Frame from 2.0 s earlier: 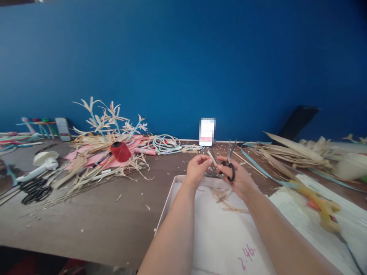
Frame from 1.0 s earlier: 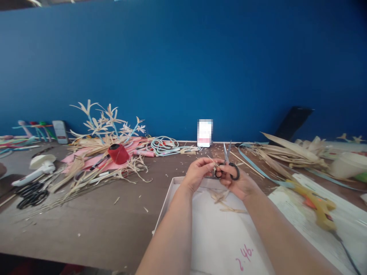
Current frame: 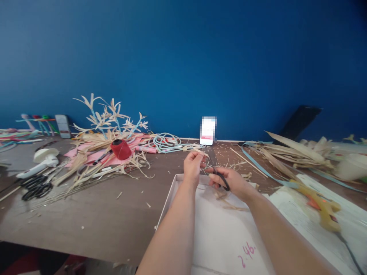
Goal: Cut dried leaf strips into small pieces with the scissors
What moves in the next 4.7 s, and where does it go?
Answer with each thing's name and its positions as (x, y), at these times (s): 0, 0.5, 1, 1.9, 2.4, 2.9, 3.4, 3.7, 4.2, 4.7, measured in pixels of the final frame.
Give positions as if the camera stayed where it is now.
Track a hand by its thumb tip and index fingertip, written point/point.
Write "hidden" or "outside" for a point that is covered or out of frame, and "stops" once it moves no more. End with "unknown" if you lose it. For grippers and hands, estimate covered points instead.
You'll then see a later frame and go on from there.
small dried leaf strip: (202, 154) (203, 154) (205, 154) (211, 156) stops
left hand: (203, 152)/(202, 156) (206, 153)/(204, 156) (208, 154)/(206, 157) (212, 157)/(210, 159) stops
right hand: (210, 175)/(206, 170) (210, 174)/(207, 170) (211, 172)/(208, 168) (212, 170)/(209, 167) (211, 170)/(209, 168) (211, 171)/(209, 168) (212, 171)/(209, 168) (215, 168)/(210, 166) (212, 170)/(209, 168) (212, 170)/(208, 169)

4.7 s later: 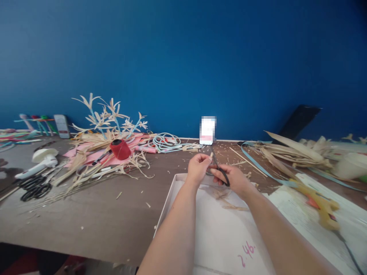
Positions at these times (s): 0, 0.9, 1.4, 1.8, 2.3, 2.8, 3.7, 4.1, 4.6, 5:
black-handled scissors: (218, 167) (237, 157) (233, 158) (232, 158) (215, 168) (214, 169) (216, 169) (217, 169) stops
small dried leaf strip: (210, 156) (218, 160) (216, 158) (217, 157) (206, 152) (205, 152) (206, 152) (208, 153) (211, 155) (212, 155)
left hand: (212, 158)/(210, 160) (219, 162)/(217, 162) (219, 162)/(217, 163) (217, 160)/(215, 161) (207, 153)/(206, 155) (206, 153)/(206, 155) (207, 153)/(206, 155) (210, 156)/(209, 158) (213, 159)/(211, 161) (213, 161)/(212, 162)
right hand: (211, 170)/(208, 168) (226, 160)/(226, 151) (222, 164)/(222, 154) (222, 162)/(221, 155) (210, 173)/(206, 171) (210, 173)/(207, 171) (211, 172)/(208, 171) (213, 172)/(208, 171) (215, 170)/(212, 175) (215, 170)/(216, 177)

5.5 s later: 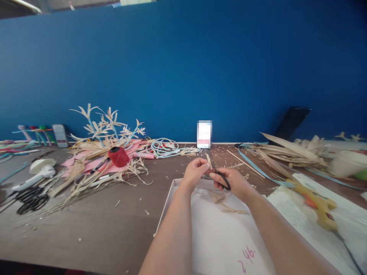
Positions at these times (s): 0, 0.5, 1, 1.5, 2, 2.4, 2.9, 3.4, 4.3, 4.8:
black-handled scissors: (216, 171) (216, 171) (216, 171) (216, 171) (231, 161) (232, 160) (229, 162) (217, 171) stops
small dried leaf strip: (208, 160) (208, 160) (208, 160) (208, 160) (218, 167) (220, 173) (214, 164) (208, 159) stops
left hand: (209, 165)/(208, 166) (209, 166)/(208, 166) (209, 166)/(208, 167) (209, 167)/(207, 167) (218, 171)/(216, 173) (220, 172)/(218, 176) (215, 166)/(214, 166) (207, 160)/(208, 159) (206, 160)/(206, 158) (206, 160)/(205, 161)
right hand: (211, 175)/(212, 180) (211, 175)/(213, 181) (211, 175)/(213, 181) (211, 175)/(213, 182) (222, 164)/(220, 155) (223, 164)/(220, 155) (219, 165)/(218, 158) (213, 173)/(208, 170) stops

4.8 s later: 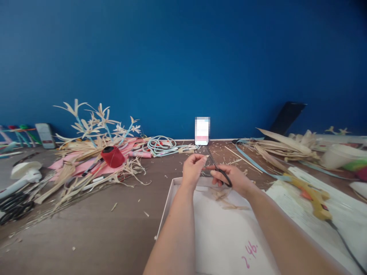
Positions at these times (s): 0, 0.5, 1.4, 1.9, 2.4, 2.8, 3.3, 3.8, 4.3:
black-handled scissors: (217, 168) (217, 171) (218, 172) (218, 170) (217, 171) (217, 171) (225, 161) (229, 159) (231, 158)
small dried leaf strip: (206, 157) (206, 160) (207, 162) (208, 161) (207, 160) (207, 161) (212, 161) (213, 160) (218, 165)
left hand: (206, 158)/(205, 158) (205, 159)/(204, 160) (207, 161)/(206, 162) (209, 162)/(207, 164) (208, 160)/(206, 163) (209, 160)/(206, 163) (210, 159)/(209, 160) (215, 163)/(212, 160) (221, 167)/(217, 164)
right hand: (212, 172)/(207, 167) (213, 175)/(208, 171) (214, 176)/(208, 172) (213, 175)/(208, 171) (212, 175)/(207, 171) (212, 174)/(207, 172) (220, 163)/(216, 158) (220, 163)/(218, 155) (221, 163)/(221, 153)

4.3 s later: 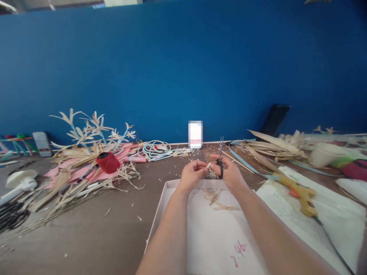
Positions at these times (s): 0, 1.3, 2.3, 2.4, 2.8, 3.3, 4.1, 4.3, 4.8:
black-handled scissors: (220, 160) (220, 160) (206, 170) stops
small dried leaf strip: (209, 167) (208, 167) (200, 163) stops
left hand: (210, 168)/(208, 166) (209, 169)/(209, 166) (200, 160)/(199, 162) (199, 160)/(198, 162) (198, 160)/(197, 162) (196, 159)/(196, 162) stops
right hand: (211, 165)/(212, 155) (211, 165)/(212, 156) (201, 179)/(199, 175) (202, 179)/(199, 176) (201, 178)/(199, 176) (201, 179)/(197, 174) (200, 177)/(196, 174) stops

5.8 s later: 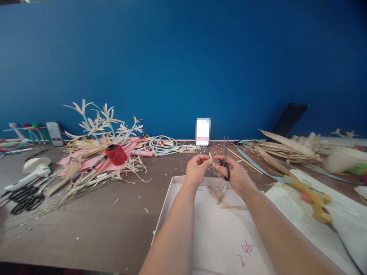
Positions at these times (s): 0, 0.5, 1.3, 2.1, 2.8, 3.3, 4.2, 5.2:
black-handled scissors: (225, 161) (219, 164) (213, 171) (213, 171) (212, 170) (214, 170) (219, 164) (221, 163)
small dried leaf strip: (212, 160) (206, 157) (203, 155) (202, 155) (203, 155) (205, 157) (206, 158) (211, 160)
left hand: (212, 160)/(210, 159) (207, 157)/(206, 157) (203, 156)/(202, 156) (203, 155)/(201, 156) (204, 156)/(203, 157) (206, 158)/(205, 159) (207, 158)/(206, 159) (212, 160)/(211, 161)
right hand: (216, 165)/(215, 158) (213, 167)/(210, 164) (209, 176)/(205, 172) (208, 177)/(205, 173) (209, 176)/(204, 173) (208, 175)/(205, 173) (213, 166)/(210, 164) (213, 168)/(212, 159)

